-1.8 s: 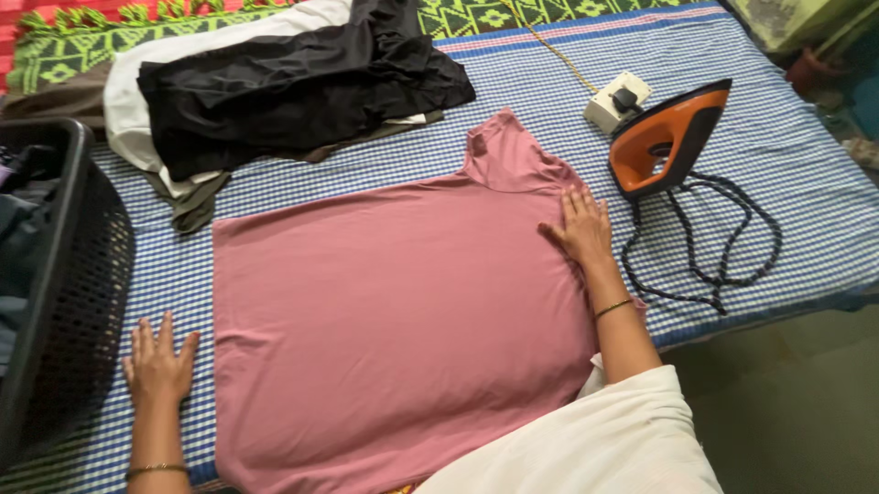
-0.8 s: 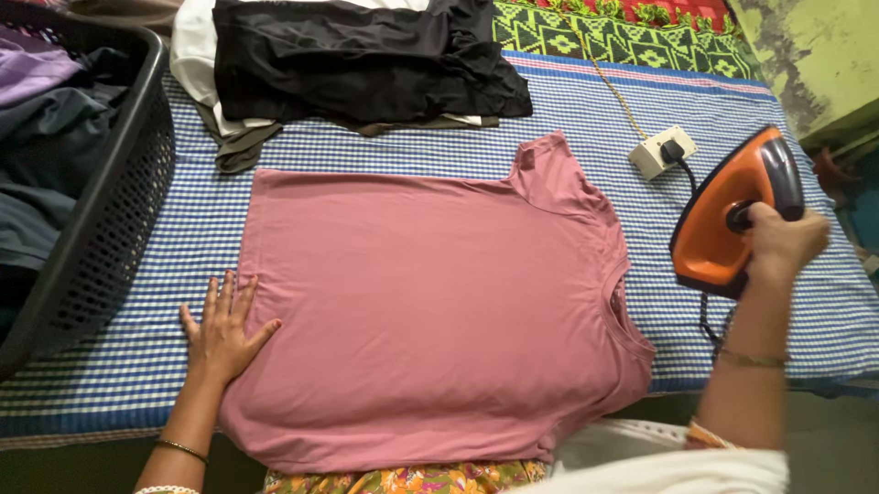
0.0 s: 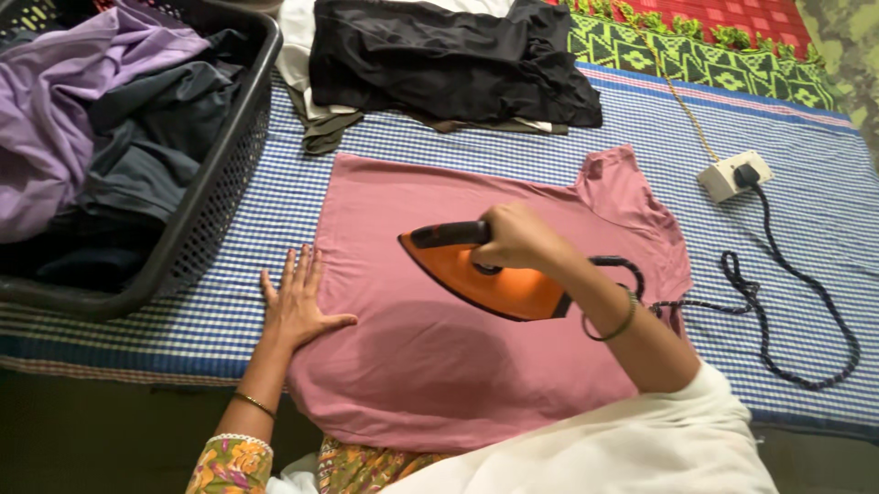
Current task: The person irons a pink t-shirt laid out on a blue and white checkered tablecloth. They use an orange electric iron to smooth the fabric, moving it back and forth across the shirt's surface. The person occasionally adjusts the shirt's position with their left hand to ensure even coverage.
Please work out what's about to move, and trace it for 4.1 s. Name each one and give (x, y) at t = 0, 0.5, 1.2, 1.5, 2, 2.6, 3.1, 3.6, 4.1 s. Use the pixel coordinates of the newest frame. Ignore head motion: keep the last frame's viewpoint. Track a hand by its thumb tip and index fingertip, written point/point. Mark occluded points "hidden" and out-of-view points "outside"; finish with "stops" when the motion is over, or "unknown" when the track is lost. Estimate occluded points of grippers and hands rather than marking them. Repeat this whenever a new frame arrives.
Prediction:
orange and black electric iron: (488, 272) (442, 278) (421, 261) (395, 251) (441, 272) (407, 245) (409, 199) (423, 197) (428, 199)
left hand: (355, 321)/(315, 250) (354, 318)/(314, 249) (356, 306)/(314, 249) (355, 303)/(317, 252) (353, 304)/(318, 252) stops
right hand: (479, 257)/(492, 246) (429, 266)/(436, 251) (415, 252)/(430, 232) (387, 241)/(400, 223) (440, 266)/(452, 247) (403, 232)/(414, 216) (402, 181)/(418, 168) (418, 178)/(432, 167) (424, 180)/(438, 170)

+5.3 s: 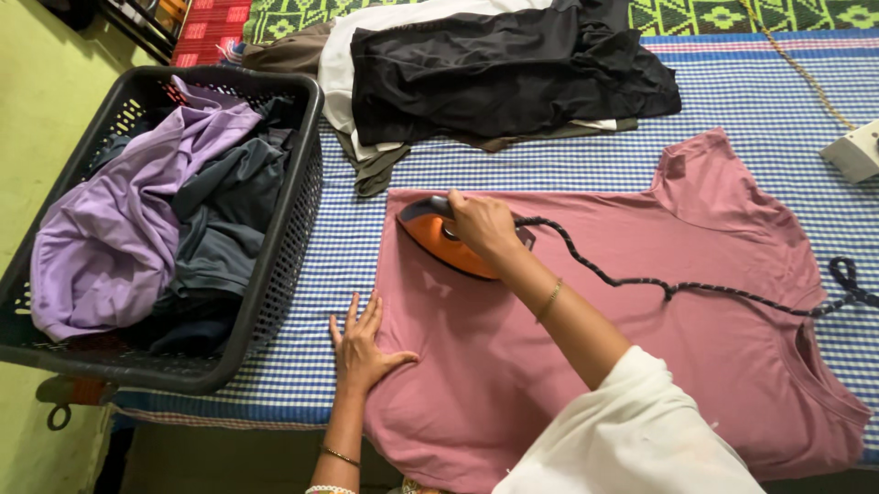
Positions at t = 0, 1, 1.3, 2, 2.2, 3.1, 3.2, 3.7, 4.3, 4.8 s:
orange and black electric iron: (457, 236) (483, 285) (440, 273) (491, 327) (468, 316) (584, 270) (599, 267) (558, 240) (571, 234) (570, 228)
left hand: (421, 361)/(377, 300) (421, 361)/(376, 299) (421, 361)/(376, 300) (410, 330)/(374, 296) (389, 321)/(372, 321) (375, 322)/(370, 329) stops
right hand: (446, 218)/(460, 204) (478, 273)/(491, 255) (429, 258)/(438, 243) (488, 318)/(502, 297) (460, 305)/(472, 288) (585, 249)/(610, 244) (599, 250)/(628, 243) (554, 221)/(577, 210) (569, 217)/(590, 199) (569, 213)/(587, 195)

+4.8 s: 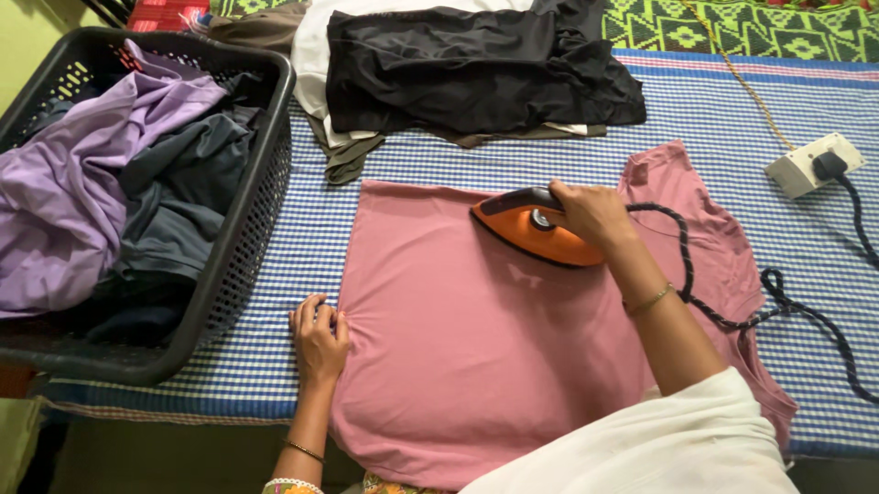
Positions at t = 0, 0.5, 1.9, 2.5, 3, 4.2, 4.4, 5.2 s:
orange and black electric iron: (541, 226) (434, 211) (456, 246) (448, 267) (510, 291) (523, 296) (511, 289) (432, 243)
right hand: (541, 212)/(559, 195) (425, 200)/(442, 180) (450, 239)/(464, 214) (443, 257)/(460, 239) (510, 286)/(524, 262) (527, 283)/(541, 265) (511, 277)/(528, 260) (428, 225)/(440, 212)

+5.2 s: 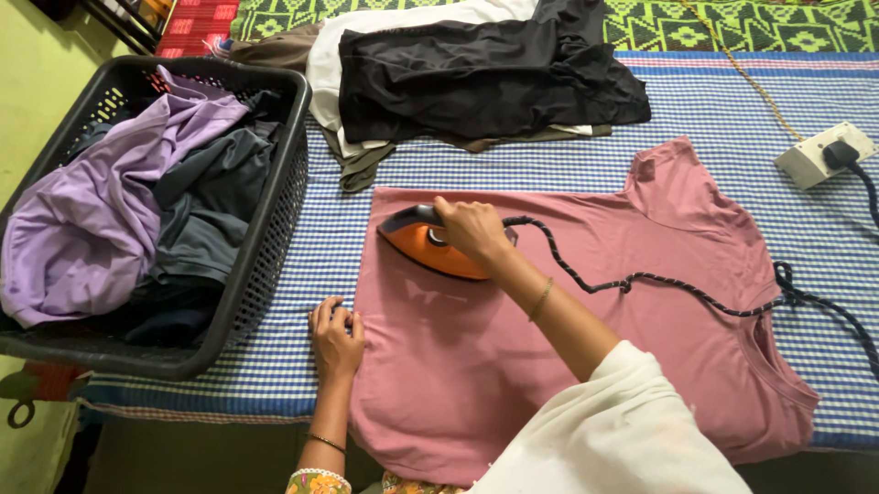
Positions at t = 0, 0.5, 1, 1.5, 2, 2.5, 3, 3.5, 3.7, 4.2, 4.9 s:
orange and black electric iron: (439, 242) (556, 248) (633, 256) (593, 227) (496, 208) (567, 223) (592, 231) (481, 224) (448, 222) (432, 228) (446, 262)
right hand: (435, 224)/(446, 212) (555, 228)/(573, 211) (634, 241)/(666, 232) (595, 209)/(614, 197) (489, 197)/(505, 177) (565, 212)/(582, 193) (596, 220)/(608, 204) (475, 217)/(489, 193) (441, 214)/(449, 190) (424, 221)/(432, 200) (440, 254)/(452, 233)

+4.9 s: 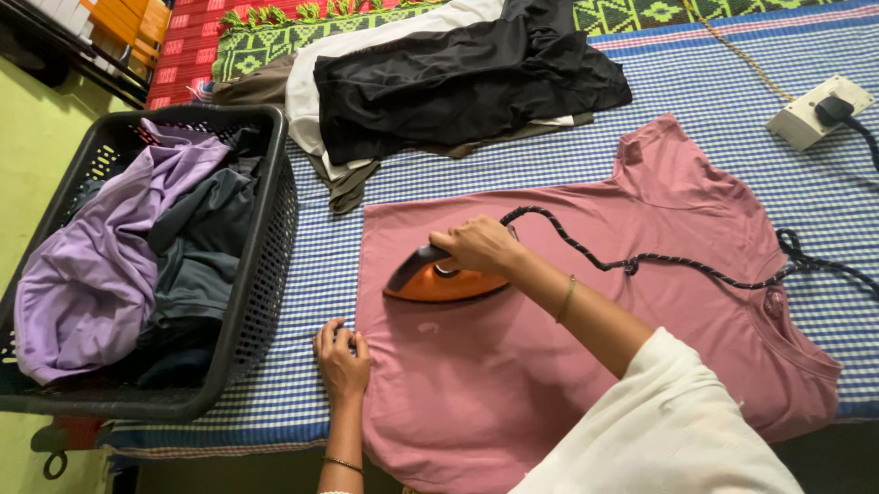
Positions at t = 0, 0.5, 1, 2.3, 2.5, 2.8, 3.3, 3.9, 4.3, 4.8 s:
orange and black electric iron: (446, 272) (467, 251) (598, 232) (669, 192) (661, 168) (662, 170) (699, 215) (686, 170) (683, 223) (665, 203)
right hand: (440, 265)/(448, 243) (459, 238)/(463, 220) (597, 219)/(614, 199) (674, 165)/(711, 161) (670, 142)/(705, 136) (672, 145)/(709, 139) (709, 189)/(752, 188) (695, 143)/(733, 136) (689, 203)/(731, 192) (672, 179)/(712, 166)

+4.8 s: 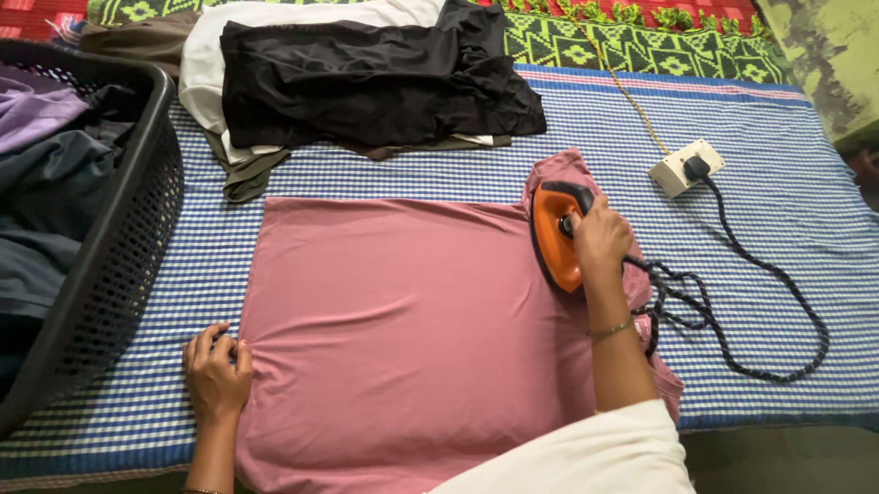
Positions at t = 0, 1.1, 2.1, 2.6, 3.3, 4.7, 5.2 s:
orange and black electric iron: (562, 235) (577, 278) (574, 269) (570, 267) (565, 248) (573, 196) (588, 251)
pink t-shirt: (446, 343) (446, 343) (436, 331) (428, 329) (422, 325) (412, 316) (412, 316)
left hand: (240, 342)/(235, 350) (281, 299)/(272, 290) (506, 197)/(500, 195) (525, 197)/(516, 196) (516, 189)/(512, 184) (508, 194)/(518, 167) (511, 194)/(521, 166)
right hand: (570, 214)/(603, 207) (583, 264)/(616, 256) (581, 256)/(609, 254) (576, 254)/(606, 254) (569, 232)/(599, 232) (582, 175)/(609, 176) (597, 239)/(632, 238)

